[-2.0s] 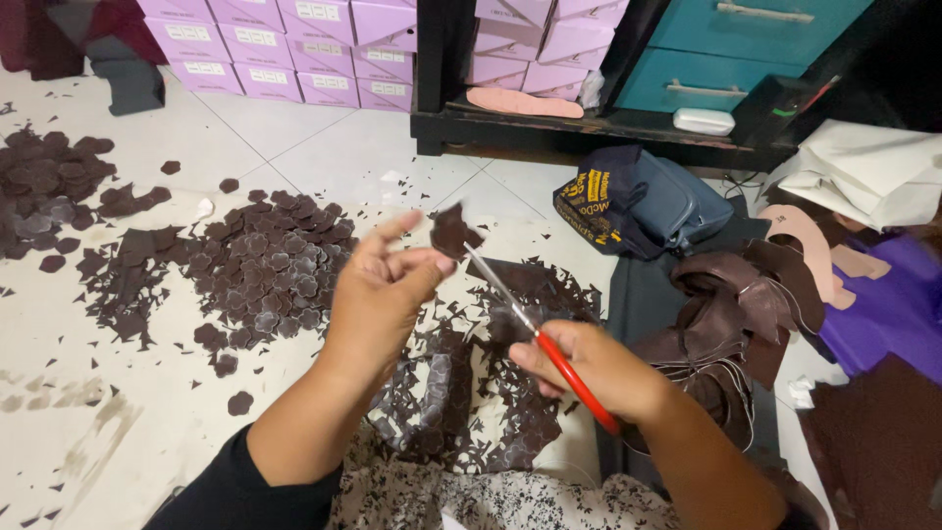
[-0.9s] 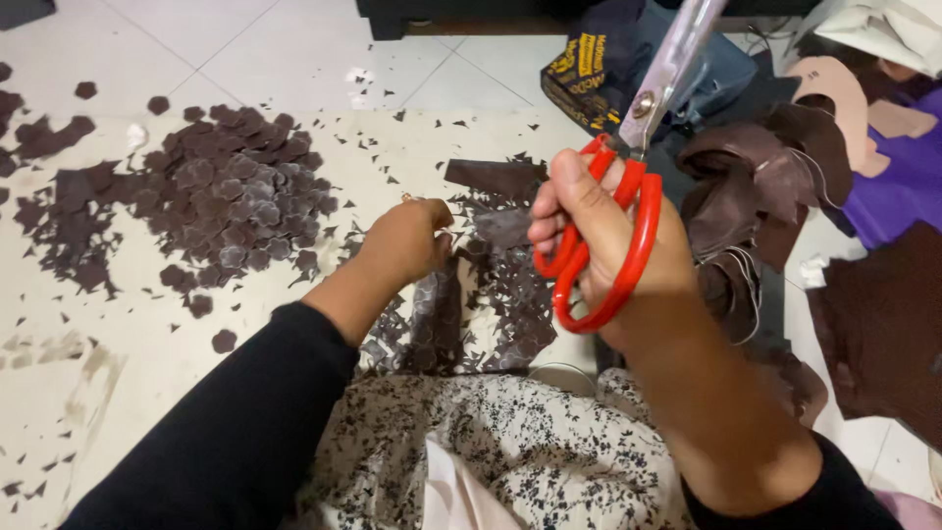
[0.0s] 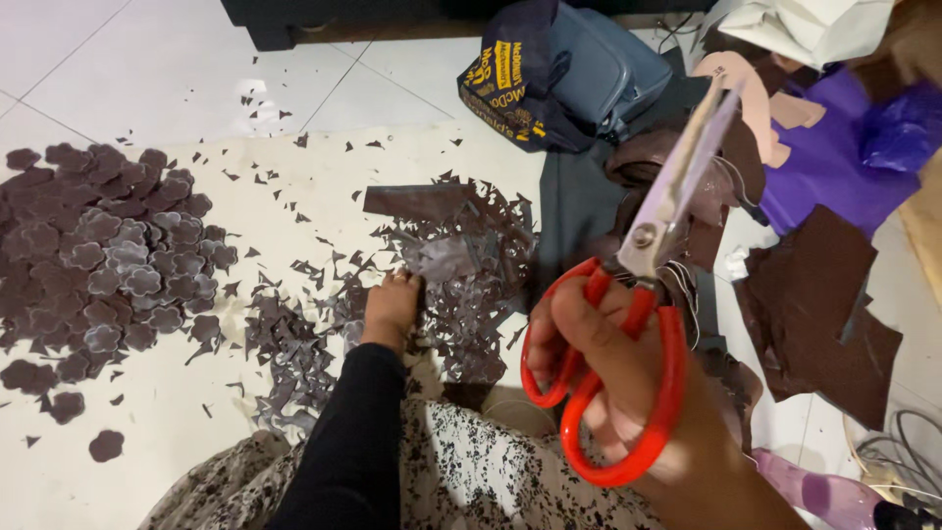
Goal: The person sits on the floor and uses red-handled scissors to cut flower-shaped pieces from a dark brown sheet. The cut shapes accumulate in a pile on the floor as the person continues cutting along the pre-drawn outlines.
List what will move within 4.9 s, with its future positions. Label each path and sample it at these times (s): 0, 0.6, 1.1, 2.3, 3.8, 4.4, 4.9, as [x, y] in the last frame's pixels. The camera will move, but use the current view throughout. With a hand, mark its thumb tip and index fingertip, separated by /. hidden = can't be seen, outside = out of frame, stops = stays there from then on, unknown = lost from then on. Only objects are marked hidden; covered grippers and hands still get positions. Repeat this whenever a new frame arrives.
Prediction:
red-handled scissors: [636, 272] [611, 244] [548, 245] [525, 268] [541, 267] [554, 269] [455, 298]
small brown piece with flower outline: hidden [446, 198] [429, 278] [379, 304] [422, 361] [381, 331] [304, 296]
left hand: [416, 286]/[421, 274] [438, 171]/[443, 172] [391, 272]/[397, 261] [367, 382]/[320, 302] [402, 402]/[355, 329] [338, 338]/[350, 293] [303, 301]/[298, 296]
right hand: [572, 292]/[550, 333] [548, 270]/[544, 276] [467, 286]/[504, 265] [407, 331]/[444, 290] [429, 338]/[458, 299] [431, 355]/[458, 310] [401, 367]/[421, 332]

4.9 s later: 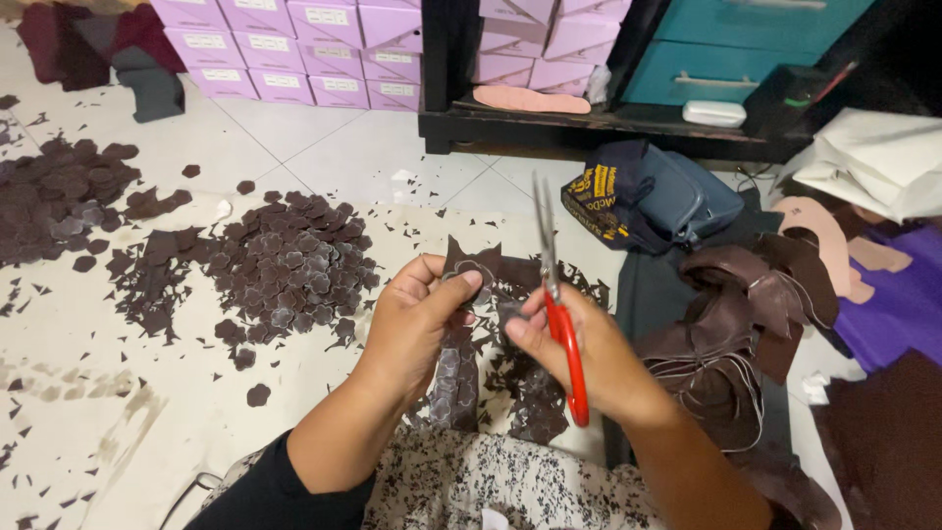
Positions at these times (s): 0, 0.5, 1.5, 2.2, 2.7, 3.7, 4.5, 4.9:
red-handled scissors: [553, 297] [519, 329] [527, 326] [523, 323] [524, 326] [527, 327] [519, 334] [520, 337]
small brown piece with flower outline: [471, 277] [464, 268] [471, 254] [469, 251] [465, 251] [469, 255] [460, 265] [459, 265]
right hand: [514, 329]/[526, 319] [502, 340]/[508, 360] [510, 326]/[499, 344] [513, 328]/[511, 357] [514, 329]/[520, 364] [512, 329]/[521, 363] [507, 336]/[522, 374] [506, 344]/[523, 374]

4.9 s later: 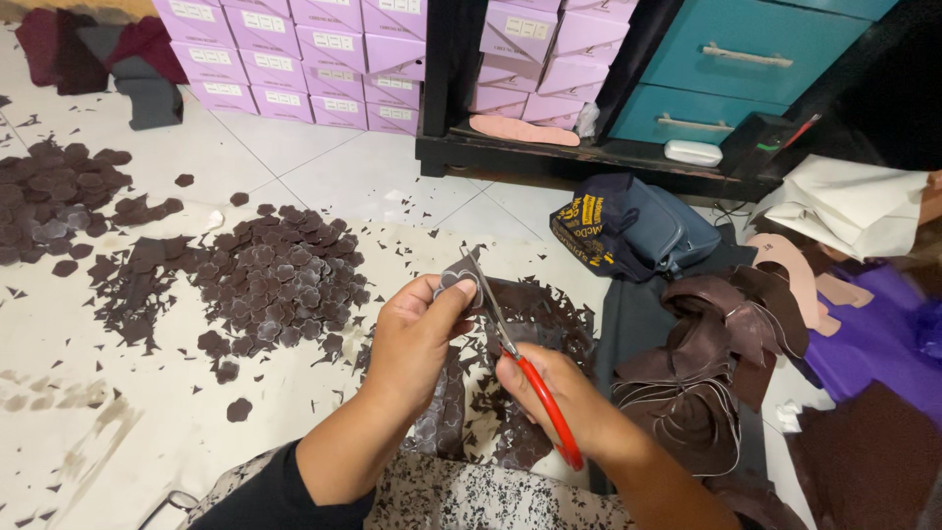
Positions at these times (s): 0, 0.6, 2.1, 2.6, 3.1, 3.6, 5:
right hand: [502, 361]/[517, 392] [506, 360]/[527, 397] [503, 364]/[526, 395] [502, 370]/[508, 392] [510, 368]/[516, 400] [514, 366]/[522, 397] [510, 362]/[538, 399]

